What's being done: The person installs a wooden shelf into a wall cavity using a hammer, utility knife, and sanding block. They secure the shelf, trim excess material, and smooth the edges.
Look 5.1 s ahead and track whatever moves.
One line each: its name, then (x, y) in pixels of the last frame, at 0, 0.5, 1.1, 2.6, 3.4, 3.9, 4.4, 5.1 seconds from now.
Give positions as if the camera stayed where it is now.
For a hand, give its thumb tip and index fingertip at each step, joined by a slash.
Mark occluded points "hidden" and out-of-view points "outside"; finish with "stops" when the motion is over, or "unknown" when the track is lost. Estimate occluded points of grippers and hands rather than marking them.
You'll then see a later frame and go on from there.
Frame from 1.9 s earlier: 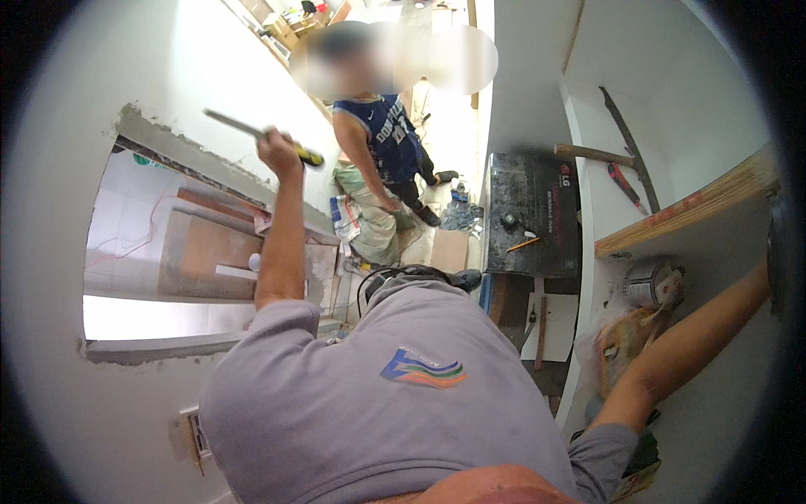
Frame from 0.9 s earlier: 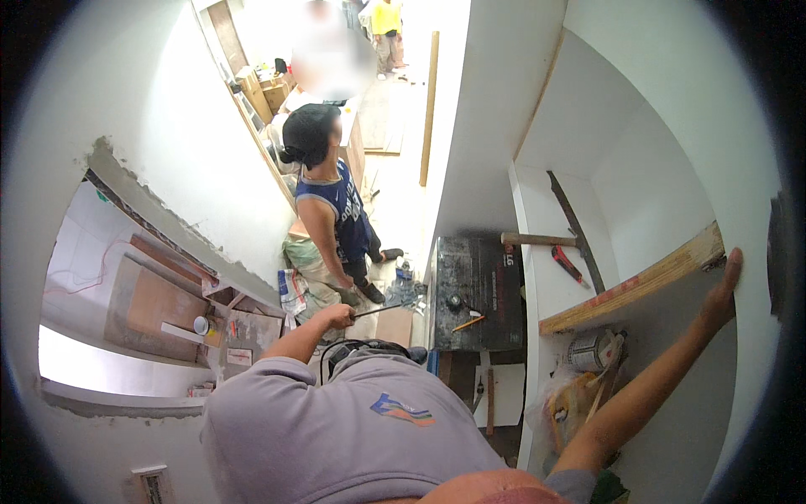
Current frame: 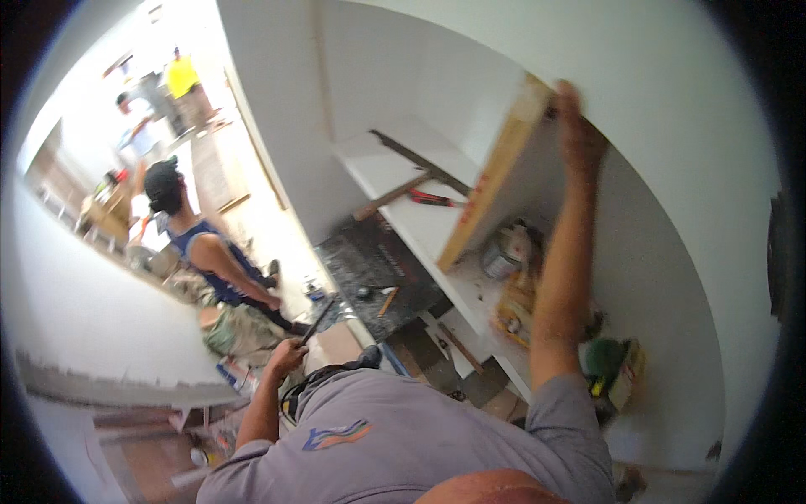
metal file with black and yellow handle: (310, 334) (343, 299) (395, 238) (390, 232) (373, 256) (382, 276) (382, 280) (380, 261)
left hand: (308, 349)/(304, 355) (339, 315)/(331, 323) (396, 251)/(408, 253) (390, 245)/(401, 248) (372, 266)/(382, 269) (377, 288)/(386, 289) (379, 289)/(387, 290) (379, 271)/(387, 271)
right hand: (555, 95)/(563, 82) (554, 148)/(558, 143) (519, 61)/(530, 32) (453, 63)/(457, 63) (471, 53)/(475, 58) (536, 56)/(523, 31) (555, 47)/(540, 30) (522, 192)/(523, 168)

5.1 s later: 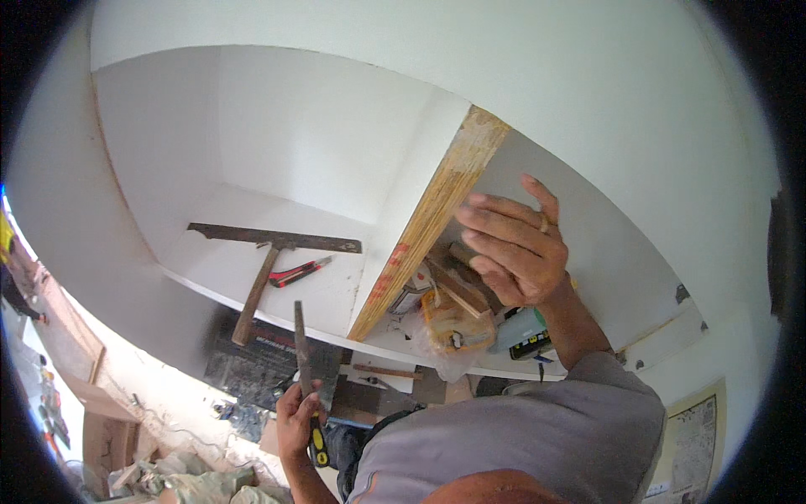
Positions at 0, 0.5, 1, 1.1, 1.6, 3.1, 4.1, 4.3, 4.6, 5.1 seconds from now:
metal file with black and yellow handle: (306, 382) (326, 322) (352, 221) (363, 160) (381, 78) (360, 78) (355, 71) (371, 74) (221, 124) (273, 226)
left hand: (316, 394)/(319, 386) (341, 346)/(345, 331) (319, 237)/(320, 223) (323, 162)/(329, 146) (305, 67)/(321, 48) (288, 69)/(294, 55) (293, 66)/(292, 53) (316, 65)/(323, 50) (173, 140)/(167, 133) (267, 245)/(256, 246)
right hand: (473, 254)/(469, 228) (586, 192)/(604, 164) (585, 196)/(604, 164) (542, 199)/(568, 161) (503, 153)/(517, 145) (474, 155)/(483, 138) (463, 157)/(474, 130) (487, 167)/(501, 146) (511, 157)/(545, 144) (498, 115)/(524, 120)

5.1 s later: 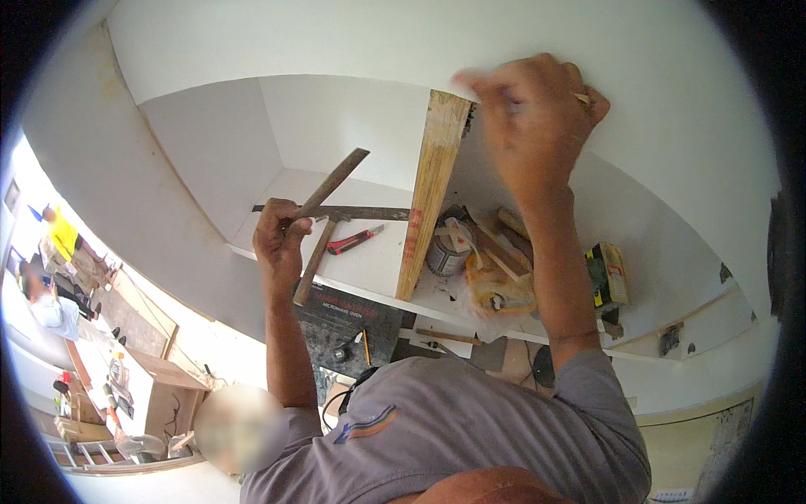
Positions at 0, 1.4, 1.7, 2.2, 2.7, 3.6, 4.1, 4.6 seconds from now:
metal file with black and yellow handle: (312, 203) (355, 281) (376, 271) (389, 222) (354, 260) (284, 327) (342, 280) (332, 258)
left hand: (309, 219)/(300, 220) (357, 270)/(364, 256) (377, 252)/(382, 233) (384, 197)/(394, 178) (341, 240)/(349, 222) (270, 310)/(275, 290) (350, 274)/(345, 268) (333, 246)/(328, 242)
right hand: (467, 90)/(492, 90) (501, 61)/(492, 7) (534, 137)/(522, 88) (396, 108)/(387, 90) (336, 73)/(329, 68) (280, 64)/(263, 66) (439, 248)/(398, 216) (473, 368)/(473, 363)

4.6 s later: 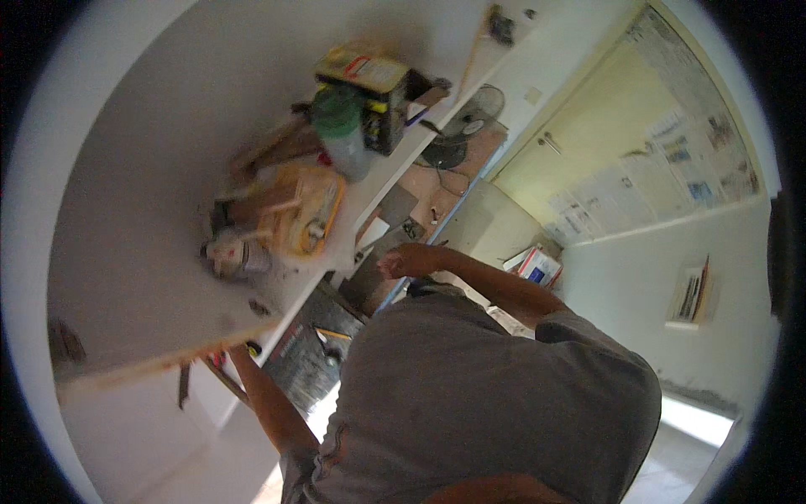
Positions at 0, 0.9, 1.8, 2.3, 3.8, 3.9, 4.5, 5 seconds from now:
wooden sanding block wrapped in black sandpaper: (501, 28) (501, 28) (507, 18) (548, 90) (193, 416) (195, 414) (232, 454) (216, 449)
left hand: (230, 339)/(226, 342) (166, 358)/(170, 365) (170, 321)/(181, 331) (141, 370)/(157, 369) (205, 409)/(186, 384) (208, 412)/(188, 385) (247, 441)/(219, 416) (229, 436)/(192, 406)
right hand: (386, 281)/(383, 271) (489, 49)/(508, 53) (492, 24)/(510, 25) (546, 143)/(517, 113) (187, 376)/(182, 352) (185, 375)/(183, 352) (237, 410)/(205, 418) (224, 404)/(194, 402)

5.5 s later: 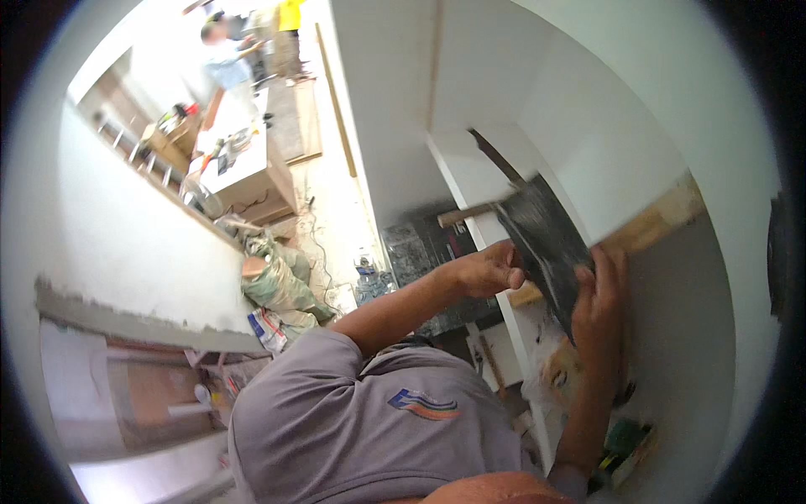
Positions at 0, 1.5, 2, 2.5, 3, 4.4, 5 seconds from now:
wooden sanding block wrapped in black sandpaper: (550, 255) (651, 219) (613, 255) (606, 279) (588, 276) (510, 224) (591, 214)
left hand: (527, 270)/(542, 250) (643, 170)/(635, 127) (579, 229)/(582, 178) (582, 245)/(610, 224) (552, 274)/(589, 246) (498, 232)/(511, 217) (570, 223)/(589, 204)
right hand: (583, 272)/(596, 251) (691, 240)/(700, 243) (653, 296)/(642, 283) (652, 321)/(644, 285) (609, 323)/(625, 277) (521, 253)/(537, 221) (609, 266)/(611, 227)

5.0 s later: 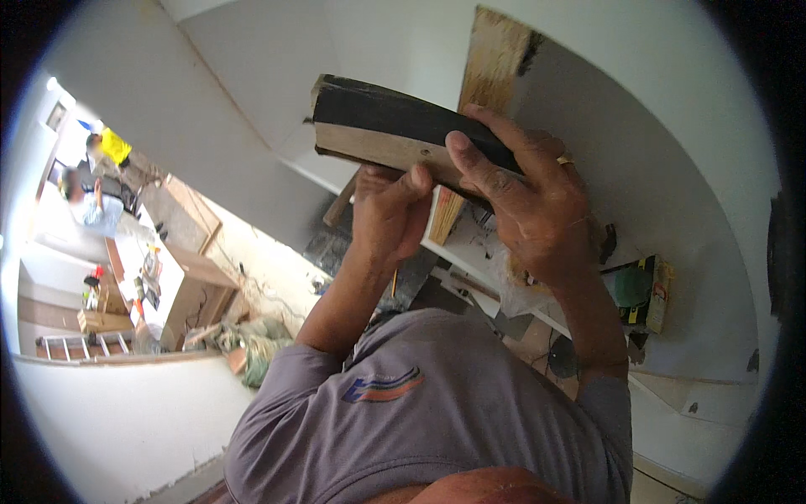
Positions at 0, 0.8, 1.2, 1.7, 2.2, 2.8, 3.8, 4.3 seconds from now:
wooden sanding block wrapped in black sandpaper: (419, 141) (490, 81) (492, 75) (501, 74) (501, 74) (499, 72) (496, 73) (471, 61)
left hand: (402, 169)/(419, 127) (431, 97)/(477, 56) (440, 80)/(478, 48) (449, 89)/(481, 46) (448, 91)/(460, 45) (452, 95)/(453, 45) (448, 96)/(447, 43) (433, 89)/(432, 38)
right hand: (480, 176)/(443, 142) (531, 145)/(519, 86) (510, 165)/(541, 80) (536, 162)/(558, 90) (541, 159)/(561, 98) (545, 158)/(552, 101) (537, 156)/(556, 95) (528, 151)/(542, 88)

